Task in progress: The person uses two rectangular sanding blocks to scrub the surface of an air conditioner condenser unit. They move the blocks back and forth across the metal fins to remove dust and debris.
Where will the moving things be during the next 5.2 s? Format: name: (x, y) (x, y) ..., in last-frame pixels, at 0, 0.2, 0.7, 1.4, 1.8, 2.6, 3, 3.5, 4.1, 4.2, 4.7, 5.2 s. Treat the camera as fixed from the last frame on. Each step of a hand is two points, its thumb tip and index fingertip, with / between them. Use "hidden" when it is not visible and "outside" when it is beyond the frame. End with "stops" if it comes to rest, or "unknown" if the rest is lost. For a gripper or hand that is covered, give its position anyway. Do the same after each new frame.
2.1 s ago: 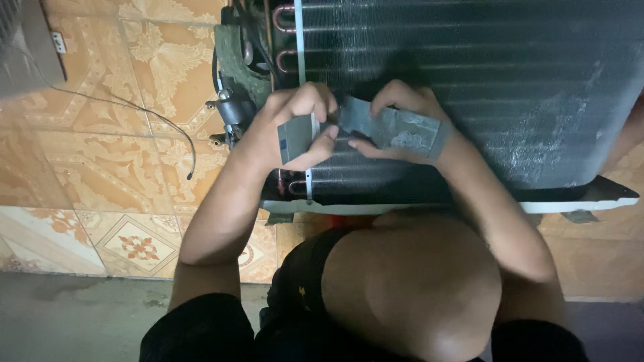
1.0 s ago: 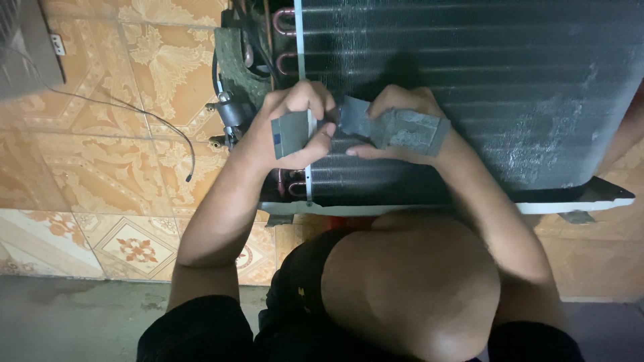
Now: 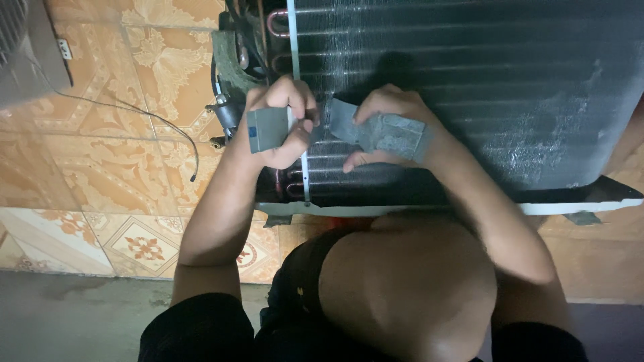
grey sanding block with white band and blue mark: (274, 128) (274, 128) (277, 130) (282, 130) (286, 135) (273, 138) (273, 137) (272, 135) (276, 136) stops
worn blue-grey sanding block: (379, 130) (386, 128) (384, 130) (379, 133) (372, 142) (375, 130) (372, 128) (368, 128) (367, 129) (367, 129) (361, 130) (358, 130)
left hand: (313, 123)/(300, 121) (314, 124)/(301, 122) (318, 126)/(305, 124) (320, 126)/(308, 125) (323, 130)/(311, 132) (311, 128)/(297, 131) (310, 126)/(299, 128) stops
right hand: (349, 166)/(354, 122) (351, 159)/(359, 126) (351, 163)/(356, 129) (348, 166)/(355, 137) (337, 161)/(350, 154) (343, 146)/(335, 110) (337, 153)/(331, 105) (333, 159)/(331, 107) (330, 158)/(326, 107) (329, 165)/(325, 106) (324, 159)/(319, 105) (325, 161)/(316, 106)

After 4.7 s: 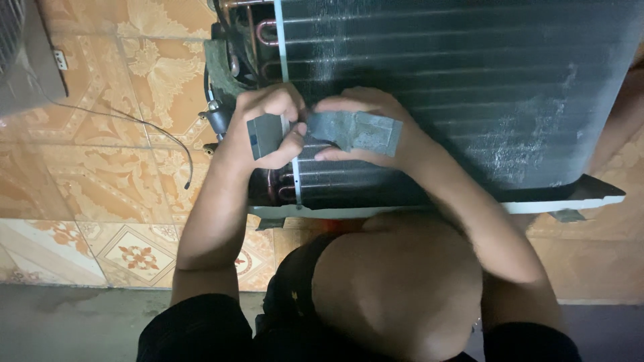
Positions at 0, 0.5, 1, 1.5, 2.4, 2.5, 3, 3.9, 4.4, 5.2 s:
grey sanding block with white band and blue mark: (269, 134) (270, 133) (260, 129) (236, 118) (493, 133) (490, 137) (498, 144) (498, 142) (511, 149) (501, 147)
worn blue-grey sanding block: (353, 131) (350, 130) (351, 128) (403, 133) (596, 171) (594, 169) (600, 157) stops
left hand: (308, 126)/(293, 124) (307, 125)/(294, 126) (299, 123)/(284, 124) (277, 110)/(262, 107) (508, 147)/(520, 138) (511, 151)/(520, 139) (514, 157)/(533, 146) (502, 170)/(529, 140) (515, 177)/(547, 143) (508, 171)/(532, 141)
right hand: (318, 159)/(312, 107) (319, 161)/(309, 109) (322, 166)/(309, 110) (372, 168)/(373, 111) (576, 152)/(581, 134) (570, 155)/(577, 145) (576, 146)/(585, 134) (584, 144)/(575, 136) (580, 142)/(573, 133) (578, 137)/(572, 129)

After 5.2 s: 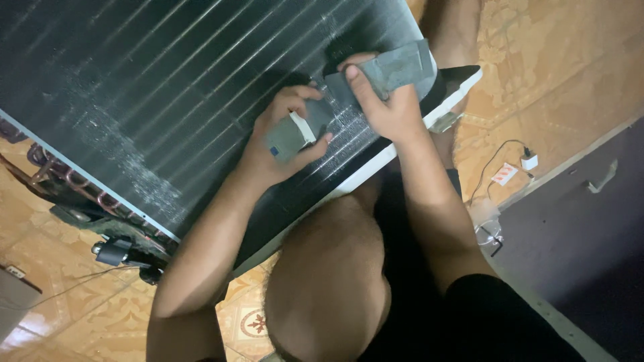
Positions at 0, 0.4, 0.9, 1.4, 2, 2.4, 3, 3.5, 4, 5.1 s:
right hand: (351, 73)/(346, 69) (354, 69)/(349, 69) (354, 69)/(349, 67) (351, 73)/(350, 68) (353, 68)/(347, 66) (353, 67)/(348, 64) (353, 66)/(350, 65) (361, 63)/(358, 63) (352, 68)/(352, 64) (347, 67)/(344, 62)

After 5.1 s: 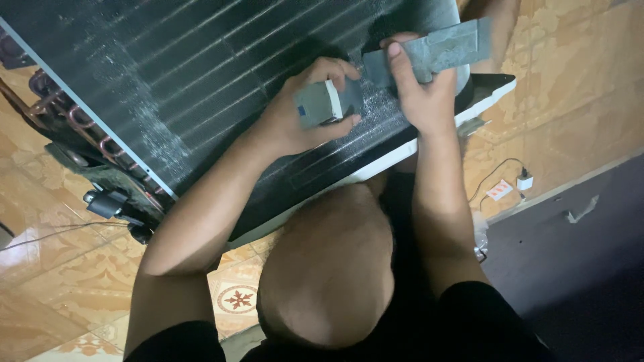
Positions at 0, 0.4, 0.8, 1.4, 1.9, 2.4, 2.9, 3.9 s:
worn blue-grey sanding block: (429, 53) (426, 55) (427, 58) (424, 57) (421, 53) (420, 60) (419, 59) (412, 47)
left hand: (353, 123)/(339, 87) (353, 122)/(340, 85) (353, 119)/(340, 81) (353, 119)/(340, 85) (352, 119)/(341, 85) (355, 116)/(343, 79) (362, 114)/(341, 87) (356, 106)/(343, 72)

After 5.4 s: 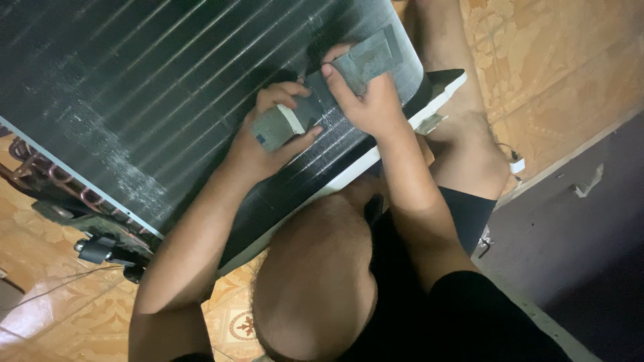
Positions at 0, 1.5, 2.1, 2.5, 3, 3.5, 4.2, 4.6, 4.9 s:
grey sanding block with white band and blue mark: (283, 123) (284, 126) (284, 126) (284, 125) (288, 122) (272, 120) (261, 107) (268, 117) (274, 119)
worn blue-grey sanding block: (354, 65) (353, 66) (349, 70) (355, 68) (355, 67) (371, 62) (378, 59) (372, 37) (371, 38)
left hand: (318, 135)/(293, 104) (316, 133)/(294, 110) (316, 133)/(296, 109) (315, 133)/(295, 105) (319, 133)/(295, 107) (309, 129)/(284, 98) (292, 114)/(282, 95) (293, 130)/(269, 107) (292, 130)/(271, 97)
right hand: (327, 72)/(326, 61) (326, 72)/(323, 61) (320, 77)/(318, 69) (327, 75)/(321, 70) (328, 74)/(324, 68) (342, 70)/(341, 49) (349, 66)/(345, 54) (354, 48)/(372, 24) (343, 43)/(342, 31)

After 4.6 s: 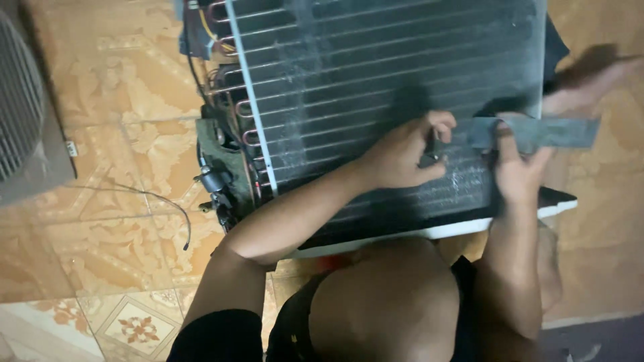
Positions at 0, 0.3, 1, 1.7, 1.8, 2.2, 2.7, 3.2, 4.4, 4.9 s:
grey sanding block with white band and blue mark: (431, 147) (435, 151) (287, 31) (285, 37) (286, 37) (287, 40) (242, 41) (245, 90) (265, 94) (267, 94)
worn blue-grey sanding block: (523, 133) (531, 134) (399, 76) (369, 84) (370, 83) (367, 86) (361, 80) stops
left hand: (440, 166)/(442, 141) (440, 166)/(452, 135) (317, 75)/(319, 41) (314, 85)/(301, 56) (314, 86)/(302, 57) (311, 87)/(309, 56) (287, 66)/(266, 20) (278, 105)/(258, 57) (295, 112)/(284, 82) (296, 113)/(286, 83)
right hand: (504, 133)/(527, 124) (504, 126)/(507, 117) (361, 101)/(371, 59) (335, 96)/(350, 65) (335, 96)/(350, 63) (342, 95)/(350, 64) (339, 93)/(344, 62) (348, 98)/(347, 64) (345, 93)/(349, 68) (344, 93)/(350, 68)

